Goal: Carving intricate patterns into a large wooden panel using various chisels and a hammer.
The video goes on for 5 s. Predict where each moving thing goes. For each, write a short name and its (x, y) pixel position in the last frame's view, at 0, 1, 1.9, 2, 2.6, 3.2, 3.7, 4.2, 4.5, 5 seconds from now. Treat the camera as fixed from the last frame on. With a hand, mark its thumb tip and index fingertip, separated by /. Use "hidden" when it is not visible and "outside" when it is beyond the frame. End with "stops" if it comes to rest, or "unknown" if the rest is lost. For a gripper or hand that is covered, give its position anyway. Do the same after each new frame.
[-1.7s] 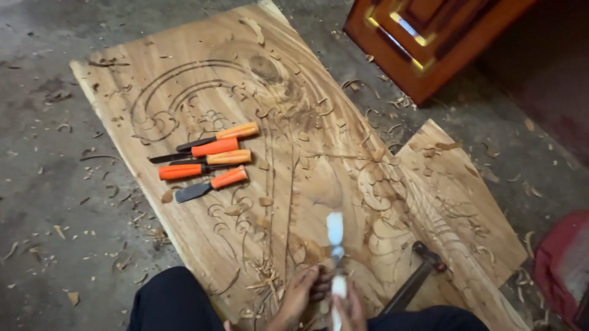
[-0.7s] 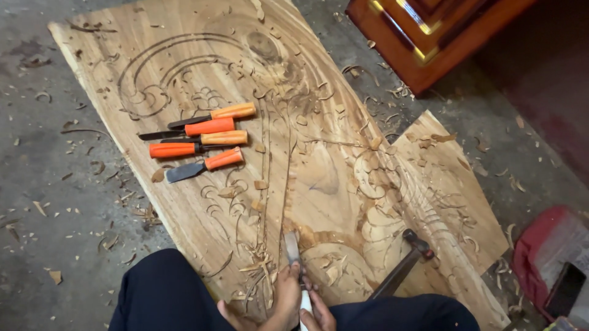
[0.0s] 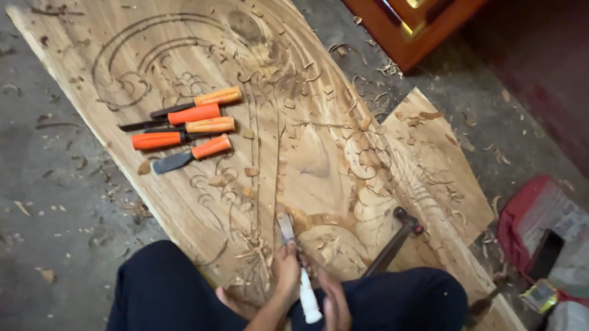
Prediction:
white-handled flat chisel: (299, 268) (302, 264) (301, 265) (300, 265) (300, 262) (330, 262) (309, 270) (308, 270) (298, 269) (313, 258)
left hand: (291, 243)/(299, 252) (297, 245)/(309, 253) (293, 246)/(303, 255) (293, 245)/(303, 254) (295, 233)/(305, 244) (288, 217)/(282, 208) (288, 237)/(283, 253) (299, 257)/(310, 263) (291, 253)/(300, 262) (311, 242)/(317, 254)
right hand: (326, 289)/(320, 278) (313, 299)/(314, 274) (306, 294)/(308, 273) (306, 294)/(307, 272) (320, 285)/(327, 270) (322, 281)/(324, 269) (313, 296)/(319, 269) (316, 294)/(314, 266) (302, 294)/(304, 268) (314, 286)/(322, 254)

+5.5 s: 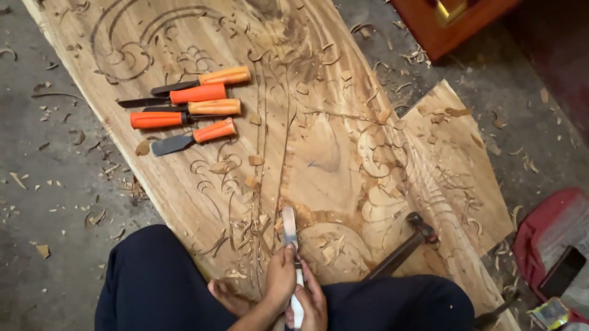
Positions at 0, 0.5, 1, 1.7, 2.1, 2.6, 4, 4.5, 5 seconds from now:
white-handled flat chisel: (295, 262) (295, 257) (295, 261) (301, 257) (290, 210) (303, 248) (302, 249) (321, 228) (303, 246)
left hand: (288, 245)/(297, 256) (291, 240)/(298, 252) (291, 245)/(300, 260) (291, 220)/(295, 222) (285, 197)/(289, 205) (296, 231)/(309, 240) (295, 228)/(307, 241) (310, 202)/(319, 214) (297, 227)/(307, 240)
right hand: (296, 287)/(299, 262) (296, 282)/(300, 257) (323, 299)/(323, 285) (327, 288)/(318, 276) (318, 251)/(327, 238) (309, 277)/(314, 252) (306, 281)/(308, 255) (315, 252)/(324, 231) (308, 278)/(309, 252)

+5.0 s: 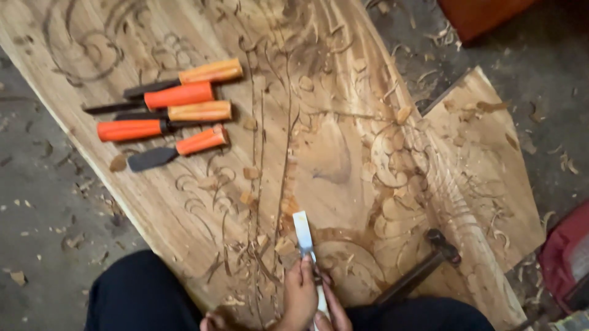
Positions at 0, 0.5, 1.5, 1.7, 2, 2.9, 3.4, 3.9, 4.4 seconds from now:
white-handled flat chisel: (312, 267) (308, 264) (300, 250) (296, 272) (294, 275) (398, 287) outside stops
ball-peen hammer: (421, 268) (421, 268) (421, 268) (421, 268) (421, 268) (421, 268) (443, 268) (425, 247) (467, 227)
orange-handled wide chisel: (177, 149) (177, 149) (177, 149) (177, 149) (177, 149) (177, 149) (177, 149) (177, 149) (174, 175)
left hand: (306, 258)/(318, 272) (304, 262)/(316, 274) (306, 244)/(318, 250) (293, 264)/(304, 278) (290, 271)/(301, 282) (288, 265)/(284, 251) (204, 194)/(189, 163) (180, 161)/(160, 127) (191, 192)/(172, 164)
right hand: (318, 313)/(319, 280) (318, 311)/(325, 283) (313, 294)/(323, 259) (301, 320)/(307, 284) (300, 322)/(305, 289) (364, 255)/(366, 239) (417, 269)/(446, 258) (407, 259)/(444, 254) (494, 234)/(488, 218)

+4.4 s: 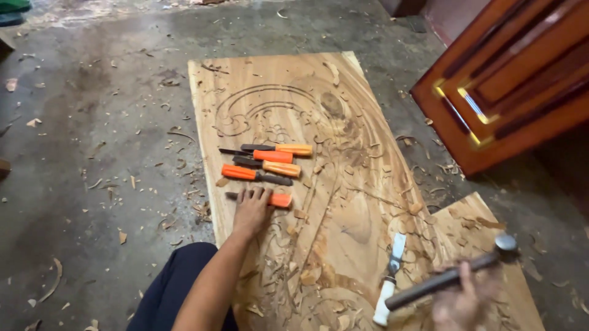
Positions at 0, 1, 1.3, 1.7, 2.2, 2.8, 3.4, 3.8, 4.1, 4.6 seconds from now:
ball-peen hammer: (456, 274) (405, 271) (406, 272) outside (398, 288) (396, 281) (395, 287) (399, 291) (394, 287) (391, 279)
orange-handled wide chisel: (260, 198) (298, 248) (305, 248) (328, 253) (309, 230) (312, 248) (320, 248) (320, 256) (315, 262) (289, 286)
left hand: (273, 206)/(269, 186) (319, 239)/(310, 246) (327, 239)/(317, 247) (351, 248)/(340, 252) (335, 226)/(330, 229) (337, 246)/(328, 253) (343, 241)/(334, 242) (347, 250)/(336, 258) (342, 255)/(330, 262) (301, 309)/(304, 297)
right hand: (467, 266)/(465, 260) (390, 267)/(397, 256) (389, 268)/(397, 255) outside (380, 287)/(387, 278) (379, 285)/(386, 278) (377, 290)/(383, 282) (380, 289)/(386, 281) (376, 283)/(381, 278) (375, 276)/(380, 269)

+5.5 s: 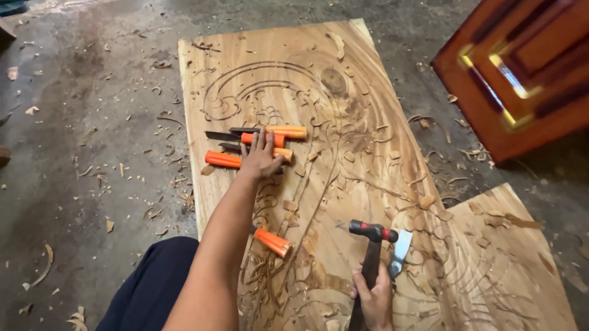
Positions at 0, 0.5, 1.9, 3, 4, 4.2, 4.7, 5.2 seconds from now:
ball-peen hammer: (369, 268) (366, 259) (376, 283) (382, 302) outside (394, 329) (389, 325) outside
pale orange-handled chisel: (268, 131) (268, 127) (343, 277) (332, 266) outside (316, 323) (263, 255) (276, 259)
left hand: (282, 155)/(268, 131) (284, 143)/(276, 126) (356, 289)/(355, 273) (345, 277)/(342, 263) outside outside/(330, 304) (273, 236)/(265, 238) (295, 250)/(287, 254)
right hand: (354, 272)/(360, 262) (352, 266)/(358, 256) (364, 280)/(370, 270) (365, 312)/(377, 297) (378, 323)/(386, 319) (379, 316)/(385, 314) (371, 318)/(378, 314) outside/(411, 329)

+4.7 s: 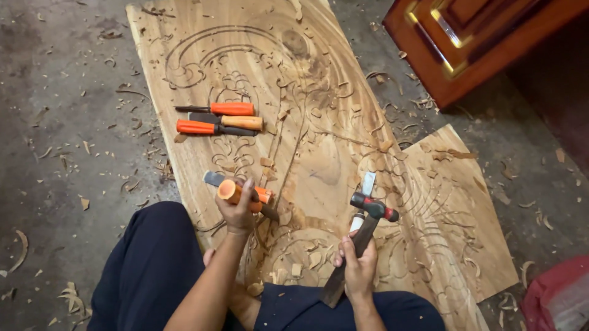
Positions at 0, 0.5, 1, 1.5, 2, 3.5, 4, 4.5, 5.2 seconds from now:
ball-peen hammer: (360, 241) (390, 243) (318, 226) (362, 242) (349, 243) (364, 236) (352, 239) (349, 240) (314, 209)
pale orange-handled chisel: (246, 200) (258, 202) (268, 219) (281, 224) (272, 182) (289, 185) (264, 182) (273, 192) (277, 202)
left hand: (253, 182)/(245, 186) (274, 192)/(268, 197) (285, 206)/(282, 200) (303, 211)/(288, 204) (283, 174)/(279, 174) (307, 185)/(301, 183) (281, 175)/(271, 171) (293, 186)/(284, 189) (297, 206)/(293, 197)
right hand: (345, 239)/(351, 235) (367, 243)/(377, 235) (319, 235)/(320, 218) (347, 236)/(353, 235) (334, 239)/(341, 238) (346, 236)/(354, 232) (337, 238)/(344, 234) (334, 237)/(342, 234) (318, 229)/(317, 207)

